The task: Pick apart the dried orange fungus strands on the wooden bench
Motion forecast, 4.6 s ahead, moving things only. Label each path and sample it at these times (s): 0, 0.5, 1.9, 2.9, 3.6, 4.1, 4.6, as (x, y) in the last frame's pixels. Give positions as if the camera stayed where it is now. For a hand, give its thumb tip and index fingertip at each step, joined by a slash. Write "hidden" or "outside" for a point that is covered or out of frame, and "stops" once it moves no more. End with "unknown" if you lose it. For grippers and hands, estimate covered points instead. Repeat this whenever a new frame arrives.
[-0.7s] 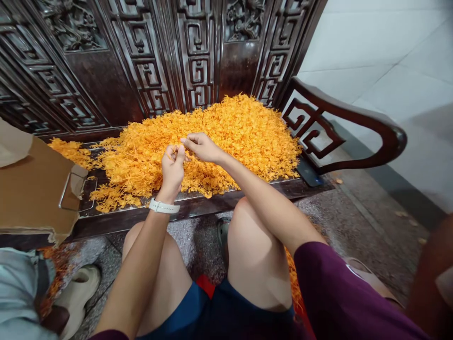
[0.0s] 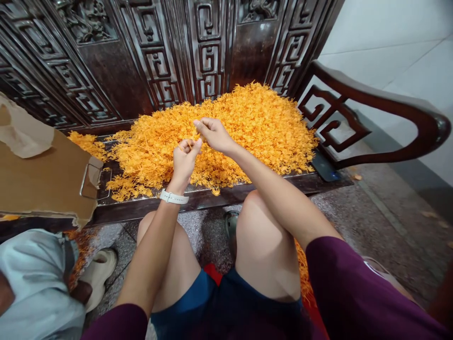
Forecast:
orange branching sprig: (205, 167) (206, 165) (196, 183) (200, 189) (206, 183) (206, 179) (202, 178)
left hand: (202, 137)/(197, 146) (197, 133)/(193, 143) (201, 142)/(194, 145) (199, 143)/(195, 146) (197, 138)/(195, 130) (208, 140)/(209, 148) (191, 132)/(195, 141)
right hand: (191, 119)/(203, 133) (191, 120)/(202, 133) (192, 120)/(202, 131) (232, 93)/(233, 106) (212, 112)/(207, 127) (218, 96)/(218, 117) (234, 111)/(240, 112)

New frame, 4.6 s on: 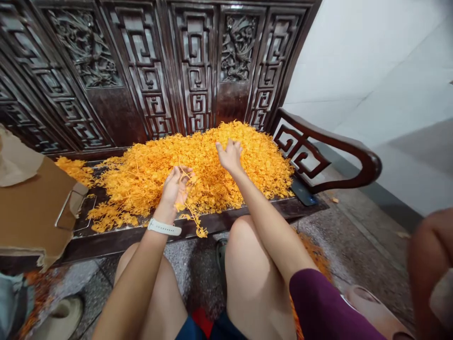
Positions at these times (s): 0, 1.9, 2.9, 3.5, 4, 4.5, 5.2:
orange branching sprig: (189, 204) (192, 212) (191, 201) (176, 190) (182, 197) (187, 198) (194, 217)
left hand: (180, 162)/(184, 169) (198, 168)/(200, 166) (175, 163)/(175, 163) (155, 156)/(159, 159) (179, 163)/(185, 166) (186, 166)/(185, 169) (203, 185)/(207, 193)
right hand: (218, 144)/(224, 144) (215, 145)/(217, 141) (191, 147)/(195, 141) (174, 174)/(179, 169) (186, 167)/(190, 153) (196, 147)/(202, 149) (190, 174)/(199, 178)

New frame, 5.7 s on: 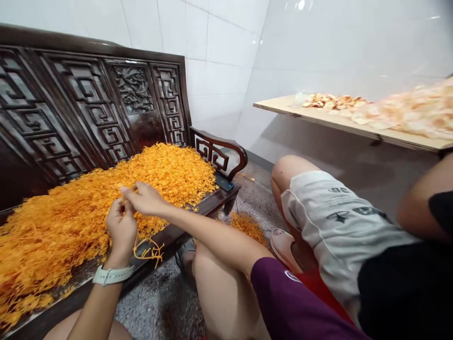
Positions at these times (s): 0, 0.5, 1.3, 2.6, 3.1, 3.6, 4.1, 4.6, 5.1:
orange branching sprig: (142, 244) (165, 211) (144, 181) (131, 182) (146, 186) (162, 180) (155, 190) (108, 166) (98, 163)
left hand: (139, 194)/(138, 196) (170, 165)/(161, 166) (144, 159)/(143, 169) (132, 162)/(131, 164) (157, 181)/(149, 172) (165, 178)/(160, 185) (146, 166)/(142, 181) (98, 160)/(109, 159) (101, 158)/(104, 157)

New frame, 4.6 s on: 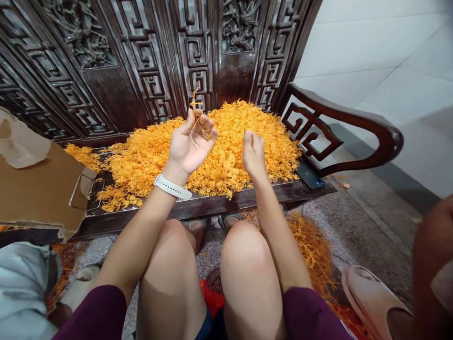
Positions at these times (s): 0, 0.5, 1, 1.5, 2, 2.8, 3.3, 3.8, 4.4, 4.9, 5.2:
orange branching sprig: (197, 118) (189, 111) (215, 141) (240, 170) (228, 186) (238, 177) (213, 151) (189, 146) (221, 152) (239, 157) (243, 157)
left hand: (190, 108)/(202, 109) (194, 106)/(195, 107) (233, 134)/(230, 137) (248, 146)/(239, 144) (255, 162)/(246, 171) (251, 155)/(243, 160) (221, 141)/(217, 143) (195, 135)/(191, 140) (233, 158)/(224, 163) (254, 157)/(246, 155) (264, 158)/(254, 160)
right hand: (247, 127)/(243, 132) (218, 147)/(220, 141) (286, 137)/(263, 131) (242, 150)/(238, 144) (270, 135)/(253, 146) (260, 134)/(249, 151) (223, 144)/(231, 137) (244, 144)/(234, 137) (228, 149)/(225, 157) (259, 136)/(251, 146) (258, 139)/(252, 150)

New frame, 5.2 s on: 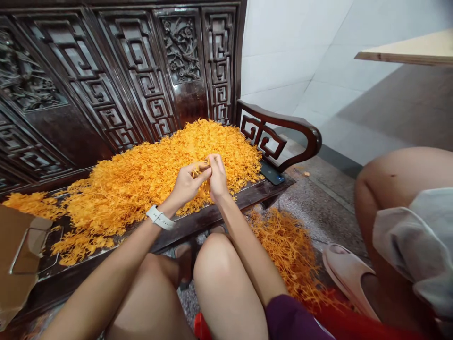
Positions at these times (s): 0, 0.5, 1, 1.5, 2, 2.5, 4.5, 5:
orange branching sprig: (201, 172) (208, 177) (194, 195) (194, 181) (195, 193) (163, 175) hidden hidden
left hand: (216, 170)/(211, 172) (217, 168)/(208, 178) (199, 161)/(190, 172) (184, 152)/(183, 165) (194, 157)/(189, 167) (157, 145)/(159, 156) unknown
right hand: (209, 154)/(209, 164) (212, 152)/(212, 166) (224, 153)/(224, 169) (220, 145)/(203, 149) (204, 149)/(209, 167) (218, 145)/(219, 147) unknown

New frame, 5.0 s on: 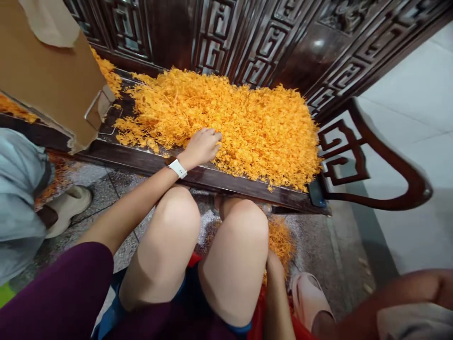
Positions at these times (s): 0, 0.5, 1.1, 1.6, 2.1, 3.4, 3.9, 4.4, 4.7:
orange sprig with flower clusters: hidden (172, 109) (284, 10) (265, 74) (262, 142) (289, 168) (283, 172) stops
left hand: (221, 146)/(222, 145) (190, 128)/(189, 129) (289, 20)/(271, 45) (272, 58)/(269, 68) (251, 97)/(253, 101) (290, 162)/(292, 147) (287, 164)/(287, 168) (279, 168)/(268, 170) (276, 156)/(267, 160)

